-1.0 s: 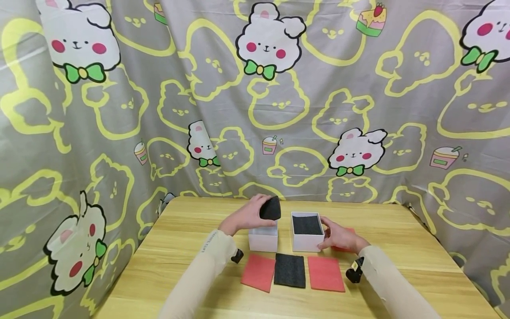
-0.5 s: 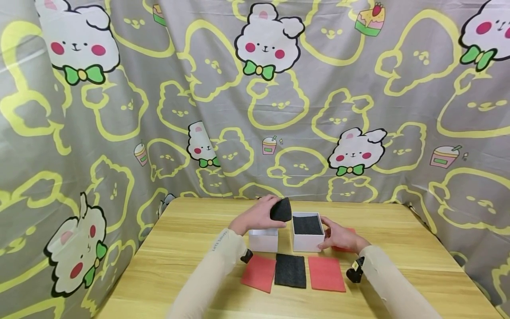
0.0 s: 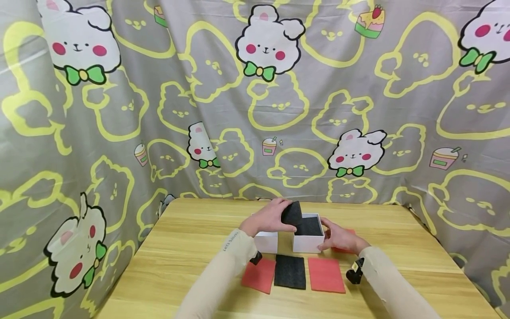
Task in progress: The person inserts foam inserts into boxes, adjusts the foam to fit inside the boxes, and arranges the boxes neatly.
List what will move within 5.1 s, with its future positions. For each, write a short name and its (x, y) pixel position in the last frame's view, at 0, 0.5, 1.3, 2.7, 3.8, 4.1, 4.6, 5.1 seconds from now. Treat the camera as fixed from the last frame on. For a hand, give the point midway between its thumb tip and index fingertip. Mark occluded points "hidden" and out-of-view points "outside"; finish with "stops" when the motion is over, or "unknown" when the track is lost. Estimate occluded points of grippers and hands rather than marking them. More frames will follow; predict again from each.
black foam square: (292, 214) (300, 218) (308, 224) (313, 224) (314, 225) (314, 226) (311, 224) (310, 225)
left hand: (296, 216) (304, 221) (311, 227) (317, 229) (319, 227) (319, 228) (314, 228) (310, 228)

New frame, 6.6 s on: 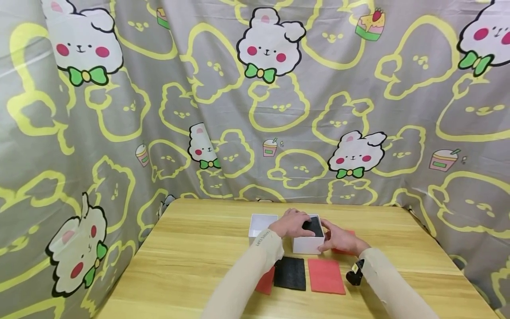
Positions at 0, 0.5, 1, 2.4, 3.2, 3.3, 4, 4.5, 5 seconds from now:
left hand: (314, 230) (316, 231) (307, 230) (280, 245) (292, 275) (293, 275) (293, 279) (294, 278) (296, 274)

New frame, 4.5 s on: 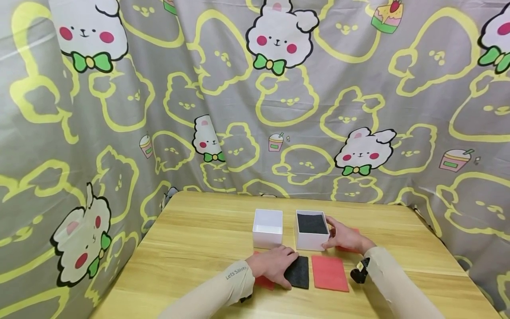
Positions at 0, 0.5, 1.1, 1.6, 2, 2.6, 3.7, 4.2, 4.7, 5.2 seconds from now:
black foam square: (297, 272) (299, 269) (305, 259) (307, 242) (309, 232) (311, 223) (317, 222) stops
left hand: (297, 274) (299, 270) (306, 261) (307, 244) (308, 233) (311, 225) (316, 224) (317, 225) stops

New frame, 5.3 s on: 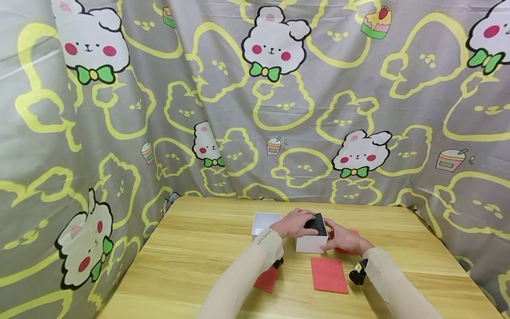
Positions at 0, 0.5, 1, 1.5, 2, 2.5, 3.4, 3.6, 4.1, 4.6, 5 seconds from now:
left hand: (319, 227) (320, 227) (321, 228) (324, 229) (322, 230) (317, 230) (308, 229) (306, 230) (304, 228) (277, 221) (264, 224)

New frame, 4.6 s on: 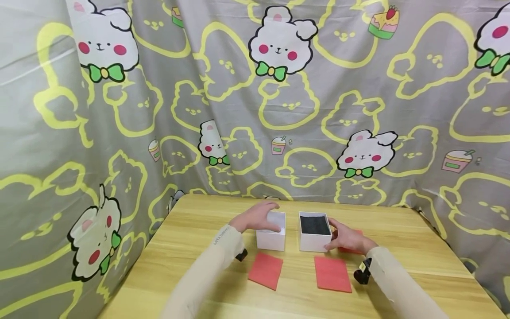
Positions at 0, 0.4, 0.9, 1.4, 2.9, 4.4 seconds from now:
red foam square: (351, 242) (351, 242) (351, 242) (351, 242) (347, 239) (342, 225)
left hand: (281, 219) (269, 222) (266, 222) stops
right hand: (324, 234) (324, 235) (340, 236) (352, 241) (353, 244) (346, 229)

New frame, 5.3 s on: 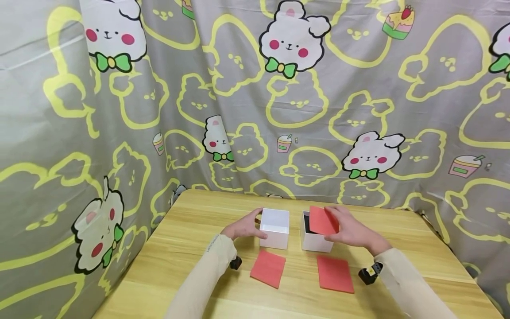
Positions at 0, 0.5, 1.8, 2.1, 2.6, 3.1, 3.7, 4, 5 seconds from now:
red foam square: (323, 221) (310, 219) (293, 218) (290, 218) (285, 217) (282, 219) (276, 219) stops
right hand: (326, 224) (313, 221) (296, 219) (292, 219) (288, 219) (286, 220) (278, 220) stops

